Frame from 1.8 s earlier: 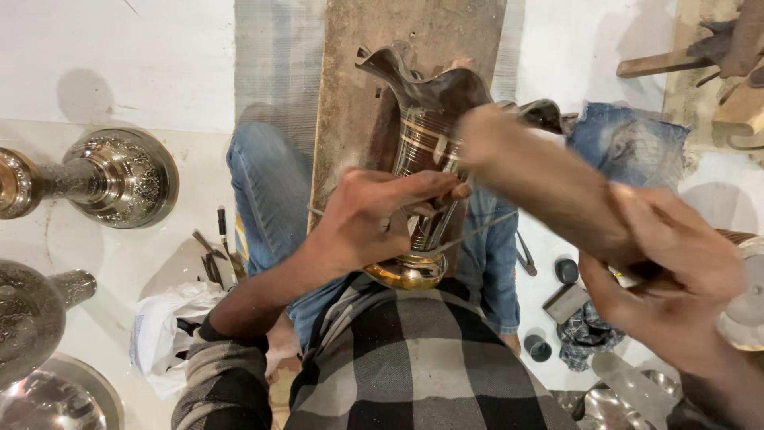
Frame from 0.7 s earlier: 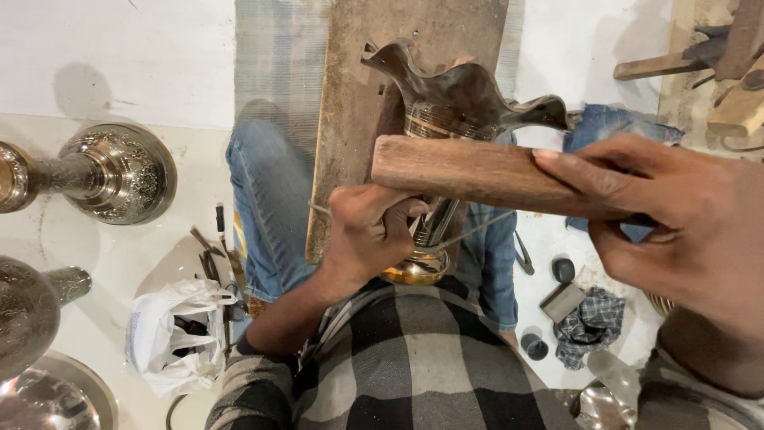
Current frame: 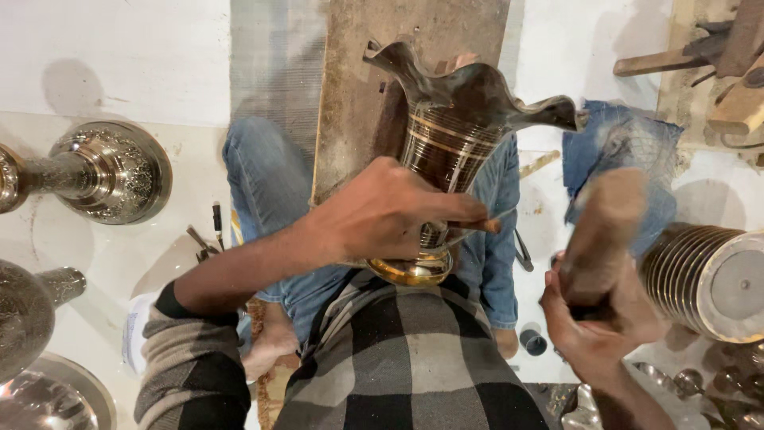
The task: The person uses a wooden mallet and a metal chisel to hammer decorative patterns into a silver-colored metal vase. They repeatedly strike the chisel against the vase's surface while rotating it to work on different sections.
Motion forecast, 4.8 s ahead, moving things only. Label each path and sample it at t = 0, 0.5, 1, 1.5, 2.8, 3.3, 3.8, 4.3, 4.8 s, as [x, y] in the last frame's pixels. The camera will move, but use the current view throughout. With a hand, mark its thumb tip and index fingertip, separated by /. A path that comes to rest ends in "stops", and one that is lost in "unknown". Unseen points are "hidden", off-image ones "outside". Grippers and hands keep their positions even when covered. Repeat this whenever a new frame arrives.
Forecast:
wooden mallet stick: [599, 239] [541, 325] [542, 234] [510, 152] [530, 167] [477, 199] [511, 206] [494, 177] [455, 168]
small metal chisel: [468, 225] [455, 255] [432, 211] [405, 184] [430, 201] [425, 203] [419, 206] [392, 213] [387, 213]
left hand: [434, 219]/[484, 215] [439, 225]/[457, 249] [420, 203]/[461, 193] [393, 193]/[406, 168] [397, 225]/[432, 186] [396, 229]/[426, 198] [380, 215]/[422, 188] [390, 228]/[409, 189] [387, 218]/[393, 197]
right hand: [552, 284]/[575, 261] [525, 307]/[548, 301] [571, 281]/[595, 237] [597, 218]/[558, 126] [551, 225]/[559, 166] [543, 238]/[542, 178] [522, 248]/[541, 191] [550, 200]/[512, 146] [519, 179]/[461, 148]

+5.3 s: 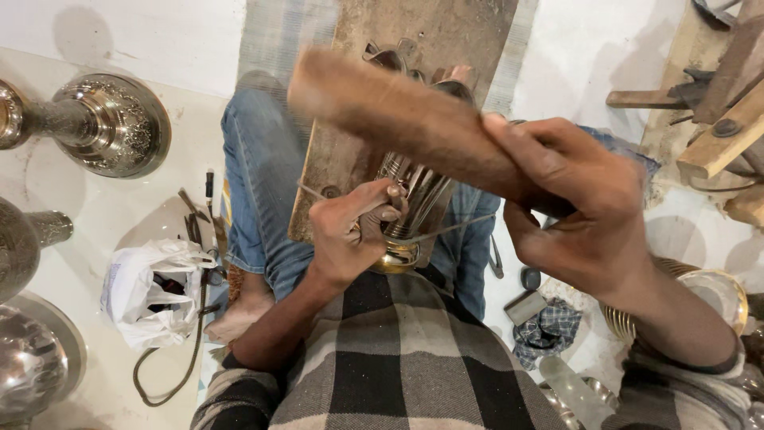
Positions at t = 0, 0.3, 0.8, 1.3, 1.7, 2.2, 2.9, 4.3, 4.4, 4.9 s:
wooden mallet stick: [442, 137] [459, 191] [476, 203] [534, 220] [465, 203] [483, 219] [473, 220] [630, 122] [627, 121] [526, 221]
small metal chisel: [392, 199] [399, 206] [412, 217] [425, 228] hidden hidden hidden [344, 154] [346, 156] [407, 179]
left hand: [378, 209]/[392, 177] [381, 228]/[397, 204] [383, 237]/[407, 208] [386, 232]/[425, 209] [374, 224]/[386, 210] [380, 237]/[382, 237] [387, 240]/[395, 219] [357, 164]/[348, 140] [360, 168]/[351, 144] [406, 175]/[413, 170]
right hand: [506, 173]/[473, 144] [498, 192]/[466, 164] [527, 240]/[518, 183] [528, 273]/[552, 223] [539, 244]/[510, 194] [505, 220]/[461, 204] [520, 244]/[480, 210] [528, 126]/[551, 114] [526, 131]/[556, 109] [486, 257]/[496, 246]

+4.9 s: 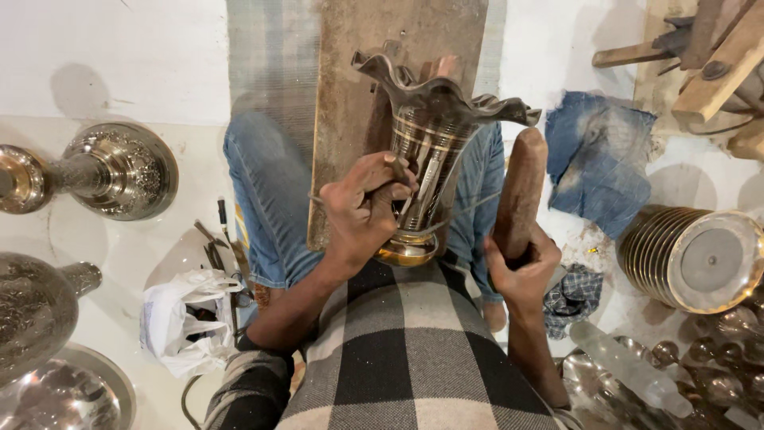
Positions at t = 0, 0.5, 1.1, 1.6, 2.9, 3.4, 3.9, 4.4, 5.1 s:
wooden mallet stick: [521, 197] [472, 149] [517, 188] [521, 262] [555, 164] [480, 223] [523, 248] [541, 236] [537, 157]
small metal chisel: [402, 174] [404, 184] [433, 204] [457, 222] [438, 155] [467, 190] [459, 199] [459, 192] [428, 166]
left hand: [400, 171]/[406, 166] [399, 179]/[403, 168] [415, 191]/[449, 173] [440, 193]/[471, 212] [429, 167]/[449, 140] [440, 152]/[502, 177] [434, 170]/[463, 189] [419, 166]/[467, 177] [399, 193]/[426, 149]
right hand: [489, 238]/[497, 226] [531, 196]/[507, 126] [553, 227]/[560, 180] [492, 287]/[515, 264] [506, 193]/[527, 176] [465, 255]/[501, 223] [488, 256]/[506, 248] [507, 253]/[542, 227] [573, 225]/[566, 158]

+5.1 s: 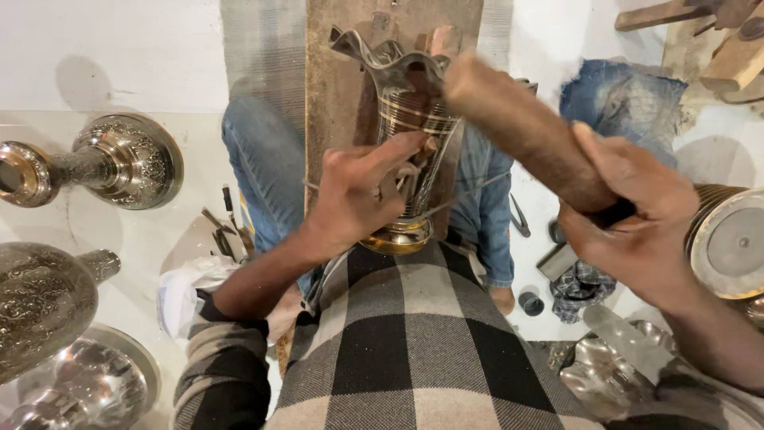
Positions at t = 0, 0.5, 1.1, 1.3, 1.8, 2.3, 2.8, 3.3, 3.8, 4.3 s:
wooden mallet stick: [537, 141] [516, 138] [482, 118] [495, 134] [506, 95] [563, 189] [535, 277] [512, 253] [535, 238] [538, 233]
small metal chisel: [418, 155] [400, 166] [398, 164] [398, 172] [404, 168] [441, 179] [450, 218] [455, 217] [451, 194] [453, 193]
left hand: [390, 185]/[414, 138] [391, 155]/[401, 157] [391, 163]/[390, 138] [388, 165]/[396, 146] [390, 171]/[406, 143] [406, 186]/[445, 162] [411, 187]/[473, 208] [431, 190]/[466, 206] [416, 178]/[474, 187] [410, 172]/[471, 182]
right hand: [577, 215]/[568, 142] [588, 187]/[535, 113] [560, 176]/[526, 99] [586, 189]/[506, 117] [575, 163]/[540, 86] [550, 232]/[580, 185] [498, 274]/[508, 268] [506, 271]/[536, 259] [502, 267]/[530, 237] [539, 258]/[568, 236]

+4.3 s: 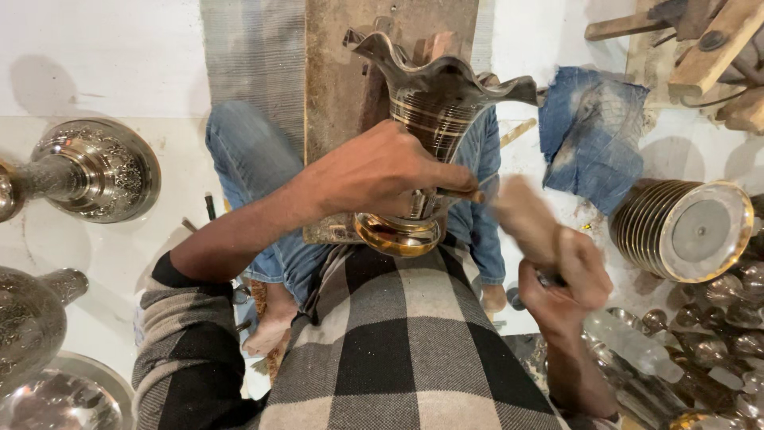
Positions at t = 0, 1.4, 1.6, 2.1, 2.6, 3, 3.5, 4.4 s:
wooden mallet stick: [534, 229] [503, 132] [494, 131] [497, 111] [476, 138] [529, 165] [480, 138] [507, 233]
small metal chisel: [458, 195] [397, 184] [397, 184] [372, 151] [406, 175] [410, 175] [415, 176] [439, 199]
left hand: [414, 176]/[476, 183] [385, 176]/[389, 159] [385, 178]/[399, 161] [383, 167]/[376, 139] [387, 188]/[404, 151] [374, 180]/[381, 162] [404, 203]/[425, 154] [398, 194]/[451, 185]
right hand: [535, 253]/[563, 231] [581, 160]/[492, 109] [572, 158]/[479, 107] [504, 179]/[525, 98] [511, 187]/[528, 137] [536, 160]/[485, 136] [543, 185]/[539, 127] [499, 253]/[535, 227]

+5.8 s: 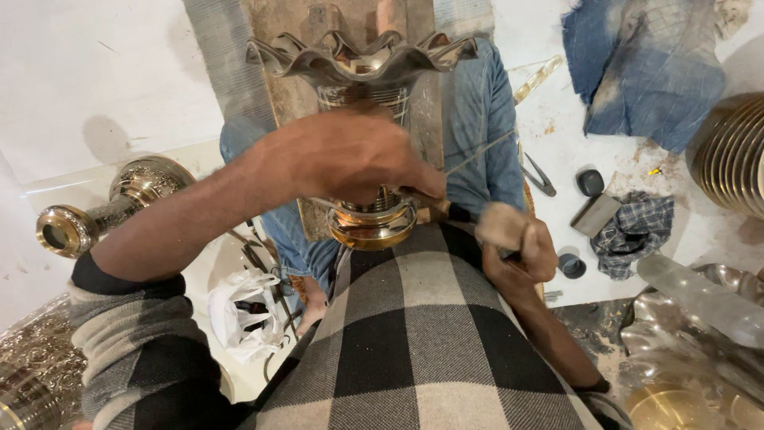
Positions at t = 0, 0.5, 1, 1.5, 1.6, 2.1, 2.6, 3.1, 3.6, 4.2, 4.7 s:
wooden mallet stick: [495, 227] [512, 187] [503, 158] [534, 147] [521, 159] [613, 172] [500, 106] [409, 62] [433, 92] [335, 57] [417, 92]
small metal chisel: [425, 198] [412, 171] [398, 157] [393, 161] [404, 159] [420, 168] [372, 141] [353, 148] [346, 161] [348, 147] [358, 166]
left hand: [385, 173]/[433, 189] [385, 175]/[422, 153] [376, 174]/[402, 140] [360, 152]/[397, 137] [366, 160]/[411, 144] [379, 153]/[426, 156] [366, 161]/[366, 121] [345, 150]/[345, 130] [340, 154]/[333, 142] [346, 153]/[336, 134] [360, 165]/[357, 143]
right hand: [493, 227]/[535, 227] [528, 232]/[546, 193] [552, 198]/[528, 135] [518, 201]/[538, 147] [525, 206]/[545, 149] [569, 192]/[579, 184] [594, 173]/[544, 79] [532, 111]/[419, 30] [550, 125]/[434, 65] [468, 106]/[331, 34] [525, 119]/[389, 64]

